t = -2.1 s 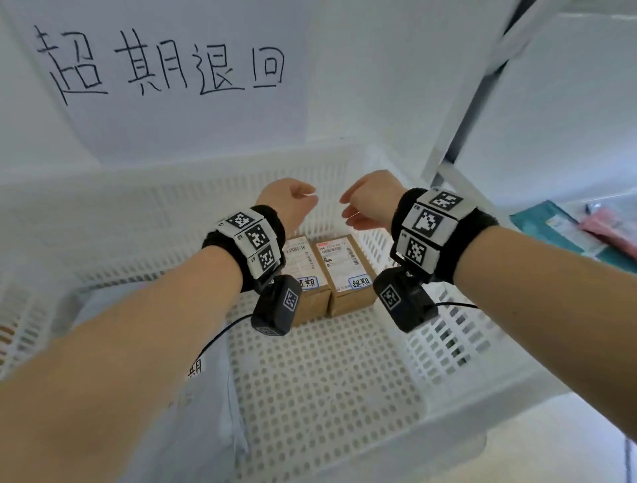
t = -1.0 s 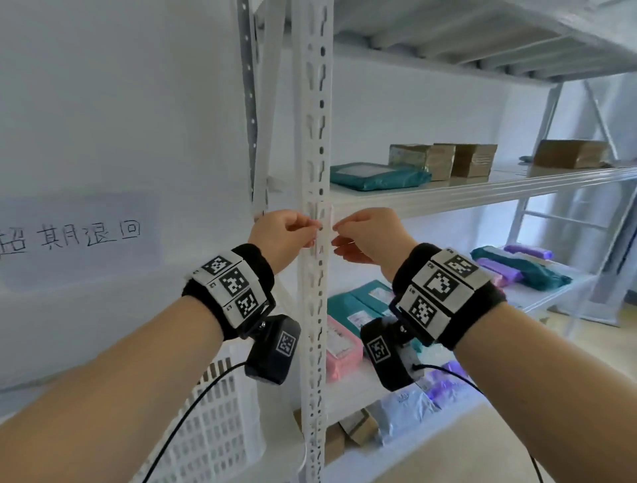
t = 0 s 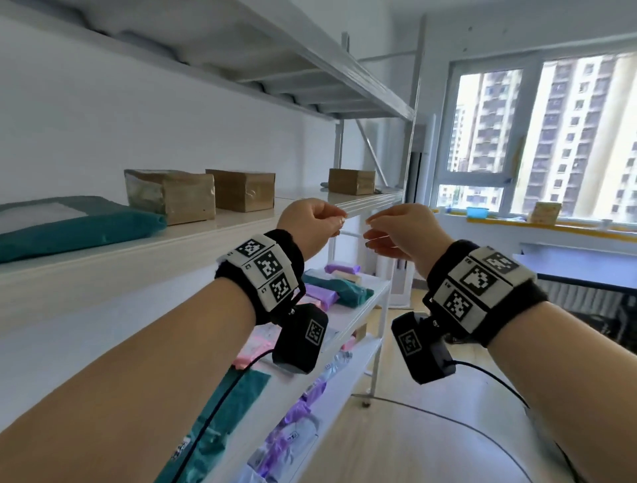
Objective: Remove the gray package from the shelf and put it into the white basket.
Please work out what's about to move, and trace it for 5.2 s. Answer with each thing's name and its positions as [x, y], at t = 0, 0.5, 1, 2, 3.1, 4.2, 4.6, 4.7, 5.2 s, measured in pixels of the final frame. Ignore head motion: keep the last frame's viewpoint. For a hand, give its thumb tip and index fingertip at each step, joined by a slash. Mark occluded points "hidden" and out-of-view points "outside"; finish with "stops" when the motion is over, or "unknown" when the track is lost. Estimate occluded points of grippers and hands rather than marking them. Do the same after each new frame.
brown carton with white label: [351, 181] [351, 181] [351, 181] [362, 183] [355, 156] [301, 178] [290, 188] stops
left hand: [339, 215]/[346, 214] [376, 209]/[380, 207] [382, 200]/[386, 201] [368, 165]/[358, 168] [370, 169]/[360, 153] [307, 162]/[296, 158] [288, 168]/[279, 169] [288, 169]/[279, 172] [307, 154]/[297, 150]
right hand: [373, 223]/[366, 226] [391, 209]/[386, 209] [404, 205]/[398, 204] [377, 170]/[379, 174] [374, 171]/[367, 162] [322, 170]/[316, 170] [307, 172]/[307, 174] [307, 174]/[304, 174] [317, 167]/[307, 167]

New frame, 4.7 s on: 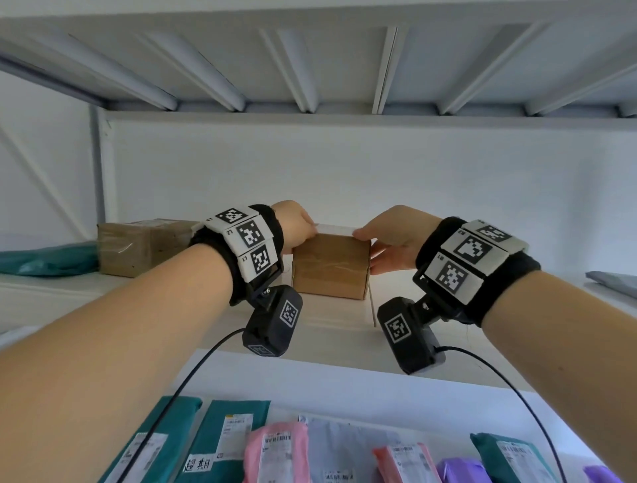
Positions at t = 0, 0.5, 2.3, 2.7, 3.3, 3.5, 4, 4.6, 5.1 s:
brown carton with white label: [331, 263] [344, 261] stops
large gray mailer package: [613, 283] [613, 283] [613, 283] [619, 314] outside outside outside outside outside
left hand: [313, 230]/[315, 233] [345, 205]/[349, 198] outside/[630, 303] outside/[613, 311] outside outside outside outside outside
right hand: [353, 243]/[355, 242] [385, 231]/[391, 229] outside outside outside outside outside outside outside

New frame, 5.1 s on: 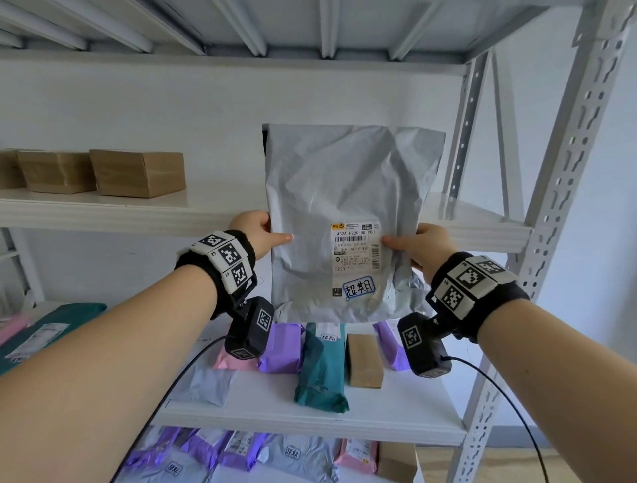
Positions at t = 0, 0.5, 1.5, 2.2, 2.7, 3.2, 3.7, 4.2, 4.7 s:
large gray mailer package: [347, 224] [329, 197] [4, 322] outside outside outside outside outside outside
left hand: [292, 234]/[280, 232] [264, 204]/[259, 200] outside outside outside outside outside outside outside
right hand: [380, 242]/[389, 239] [363, 217]/[371, 213] [78, 328]/[83, 322] outside outside outside outside outside outside

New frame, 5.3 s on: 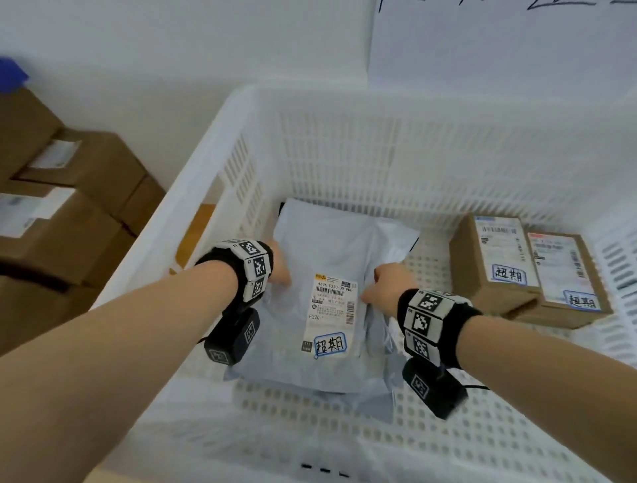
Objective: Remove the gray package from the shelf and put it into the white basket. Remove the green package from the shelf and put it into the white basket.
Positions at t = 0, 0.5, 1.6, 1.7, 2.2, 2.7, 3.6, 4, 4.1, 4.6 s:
left hand: [291, 275]/[274, 257] [319, 292]/[315, 252] [319, 324]/[313, 249] [319, 324]/[314, 249] [323, 274]/[309, 243] [380, 192]/[369, 185] unknown
right hand: [372, 290]/[376, 291] [371, 293]/[394, 234] [361, 305]/[362, 264] [362, 305]/[362, 264] [372, 256]/[370, 249] [395, 192]/[393, 194] unknown

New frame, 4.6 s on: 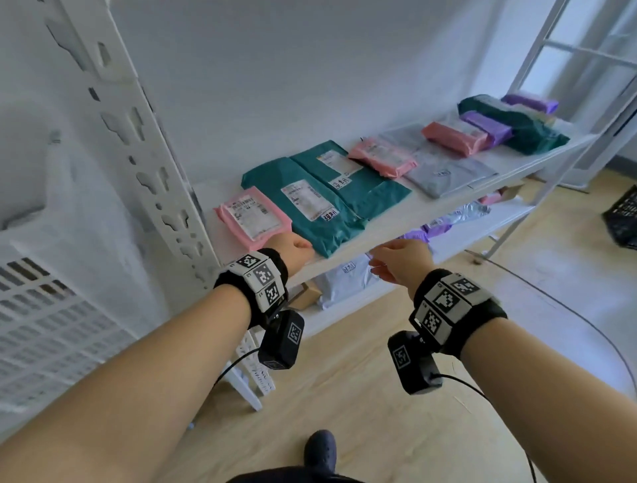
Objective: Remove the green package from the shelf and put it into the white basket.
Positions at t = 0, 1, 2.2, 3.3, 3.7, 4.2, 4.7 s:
green mailer package: [304, 204] [304, 204] [304, 204] [303, 205] [316, 205] [324, 186] [334, 201]
left hand: [311, 249]/[313, 249] [253, 232]/[247, 245] [254, 239]/[243, 232] [313, 210]/[289, 213] [320, 213]/[316, 221] [335, 210]/[320, 208] [344, 238]/[327, 233]
right hand: [374, 253]/[372, 257] [286, 217]/[285, 209] [284, 229]/[280, 222] [330, 199]/[331, 195] [340, 200]/[337, 195] [359, 196]/[355, 191] [375, 220]/[372, 213]

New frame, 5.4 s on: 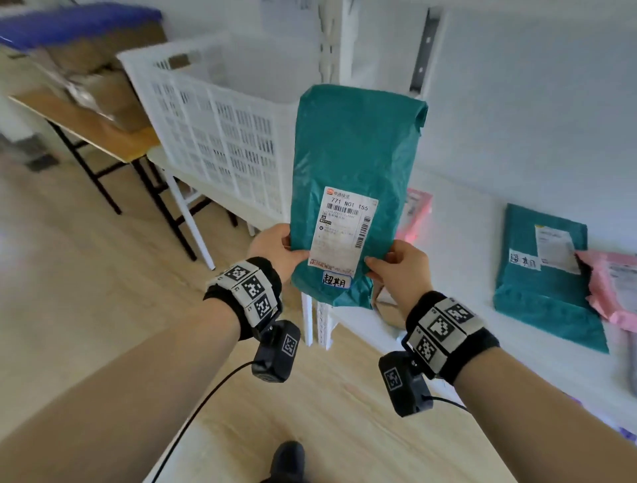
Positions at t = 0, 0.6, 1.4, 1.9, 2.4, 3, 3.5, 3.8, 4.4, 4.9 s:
green mailer package: [350, 196] [163, 66] [173, 6] [196, 52] [205, 95] [214, 105] [220, 114] [222, 115] [208, 95] [208, 95]
left hand: [312, 248]/[304, 237] [142, 118]/[142, 110] [172, 15]/[178, 13] [199, 72]/[205, 76] [206, 110]/[218, 111] [219, 133]/[244, 113] [220, 146]/[246, 124] [224, 148]/[247, 126] [227, 114]/[230, 109] [213, 42]/[218, 46]
right hand: [367, 260]/[369, 252] [207, 127]/[207, 119] [203, 24]/outside [222, 78]/[220, 68] [221, 119]/[221, 119] [221, 134]/[243, 118] [221, 143]/[244, 127] [222, 145]/[245, 130] [235, 110]/[248, 114] [214, 40]/[227, 44]

